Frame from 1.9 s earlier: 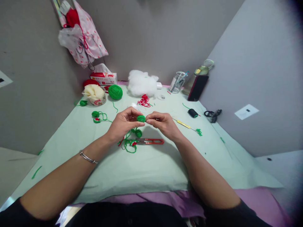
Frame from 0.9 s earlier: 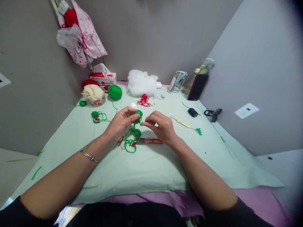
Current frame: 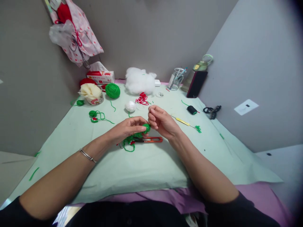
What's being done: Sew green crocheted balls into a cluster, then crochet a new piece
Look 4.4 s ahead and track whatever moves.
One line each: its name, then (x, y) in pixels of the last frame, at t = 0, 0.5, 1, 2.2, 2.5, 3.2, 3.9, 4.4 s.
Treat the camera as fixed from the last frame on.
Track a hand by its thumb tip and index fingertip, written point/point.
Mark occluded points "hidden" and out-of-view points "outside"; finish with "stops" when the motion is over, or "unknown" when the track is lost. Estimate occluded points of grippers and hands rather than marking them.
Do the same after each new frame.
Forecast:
green crocheted ball cluster: (140, 133) (136, 131) (133, 127) (132, 126) (132, 127) (132, 128) (136, 130) (136, 131)
sewing needle: (150, 112) (155, 107) (154, 106) (143, 115) (144, 115) stops
left hand: (148, 128)/(148, 126) (144, 125)/(145, 118) (140, 121)/(140, 113) (139, 119)/(138, 111) (140, 119)/(139, 112) (141, 120)/(142, 113) (145, 121)/(144, 118) (144, 120)/(142, 119)
right hand: (151, 107)/(153, 111) (153, 107)/(155, 107) (154, 106)/(154, 108) (146, 117)/(144, 118) (145, 118)/(146, 117) (145, 118)/(144, 118) (144, 116)/(145, 117) (147, 112)/(148, 114)

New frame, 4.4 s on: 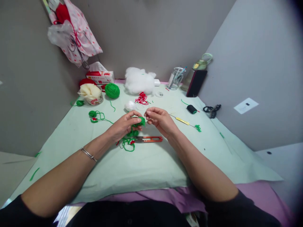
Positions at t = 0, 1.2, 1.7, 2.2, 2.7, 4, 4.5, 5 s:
green crocheted ball cluster: (135, 131) (136, 131) (136, 131) (131, 125) (130, 127) (135, 125) (136, 122) (138, 120)
orange thread snips: (149, 139) (149, 139) (149, 139) (149, 139) (151, 147) hidden hidden hidden
sewing needle: (145, 115) (157, 110) (160, 107) hidden hidden hidden hidden hidden
left hand: (144, 120)/(141, 119) (144, 121)/(144, 121) (143, 122)/(144, 123) (135, 113)/(136, 111) (138, 113)/(138, 112) (140, 117)/(141, 116) unknown
right hand: (146, 112)/(147, 113) (157, 106)/(161, 107) (162, 105)/(165, 106) (146, 136)/(149, 131) (151, 144)/(153, 147) unknown

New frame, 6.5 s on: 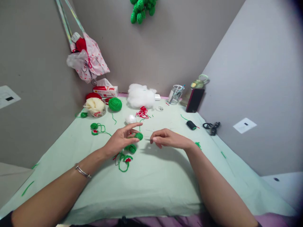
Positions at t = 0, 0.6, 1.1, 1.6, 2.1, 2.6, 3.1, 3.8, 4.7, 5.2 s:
green crocheted ball cluster: (134, 144) (128, 137) (130, 143) (130, 143) (129, 145) (130, 144) (131, 146) (131, 147) stops
orange thread snips: (152, 140) (151, 153) stops
sewing needle: (149, 131) (150, 126) (151, 124) (147, 128) (137, 134) (152, 126) (141, 133) (139, 128) (144, 126) (142, 128)
left hand: (140, 140)/(143, 125) (126, 121)/(126, 114) (126, 123)/(128, 121) (130, 130)/(132, 131) (136, 128)/(136, 129) (126, 125)/(127, 125) (138, 130)/(143, 139) (142, 134)/(145, 140) (145, 137)/(149, 144) (145, 137)/(149, 144)
right hand: (150, 140)/(152, 147) (154, 132)/(151, 134) (153, 126)/(152, 126) (146, 128)/(148, 131) (137, 135)/(139, 138) (152, 124)/(153, 129) (141, 135)/(143, 138) (144, 131)/(144, 132) stops

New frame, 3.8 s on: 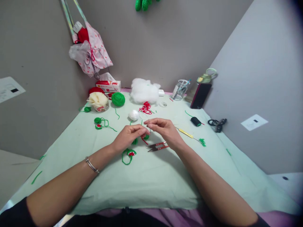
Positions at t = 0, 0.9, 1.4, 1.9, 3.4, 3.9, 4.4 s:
green crocheted ball cluster: (135, 141) (137, 141) (137, 141) (136, 139) (144, 137) stops
left hand: (146, 128)/(149, 134) (149, 132)/(153, 139) (149, 131)/(153, 139) (144, 123)/(146, 128) (141, 129)/(148, 119) (140, 130)/(148, 120) (141, 130)/(147, 124)
right hand: (148, 125)/(148, 127) (147, 125)/(149, 127) (146, 126)/(147, 129) (146, 127)/(145, 129) stops

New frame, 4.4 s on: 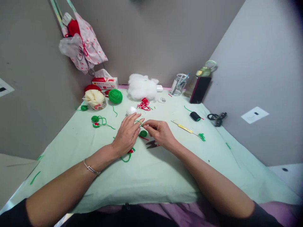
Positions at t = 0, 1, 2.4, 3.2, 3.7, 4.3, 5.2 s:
left hand: (139, 127)/(146, 120) (143, 127)/(146, 130) (139, 127)/(147, 121) (140, 128)/(147, 121) (144, 129)/(148, 129) (139, 126)/(147, 118) (139, 128)/(148, 120)

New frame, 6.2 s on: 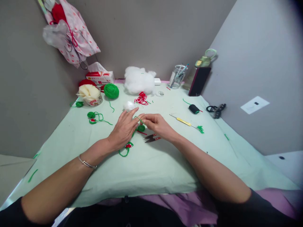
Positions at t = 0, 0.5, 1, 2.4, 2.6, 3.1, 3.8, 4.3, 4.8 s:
green crocheted ball cluster: (140, 129) (141, 129) (140, 128) (131, 130) stops
sewing needle: (141, 120) (143, 119) (140, 120) (140, 117) (139, 118) (141, 116) (141, 116) (146, 110) (152, 106)
left hand: (138, 123)/(145, 115) (136, 123)/(145, 115) (135, 123)/(144, 118) (134, 117)/(133, 118) (136, 116)/(135, 118) (131, 115)/(129, 121) (138, 121)/(139, 108) (140, 120)/(143, 114) (140, 121)/(139, 124)
right hand: (143, 119)/(143, 124) (142, 120)/(145, 125) (142, 120)/(144, 125) (142, 119)/(142, 122) (142, 119)/(141, 122) (143, 117)/(141, 120) (143, 116)/(143, 119) (148, 110)/(150, 114) (153, 107)/(154, 112)

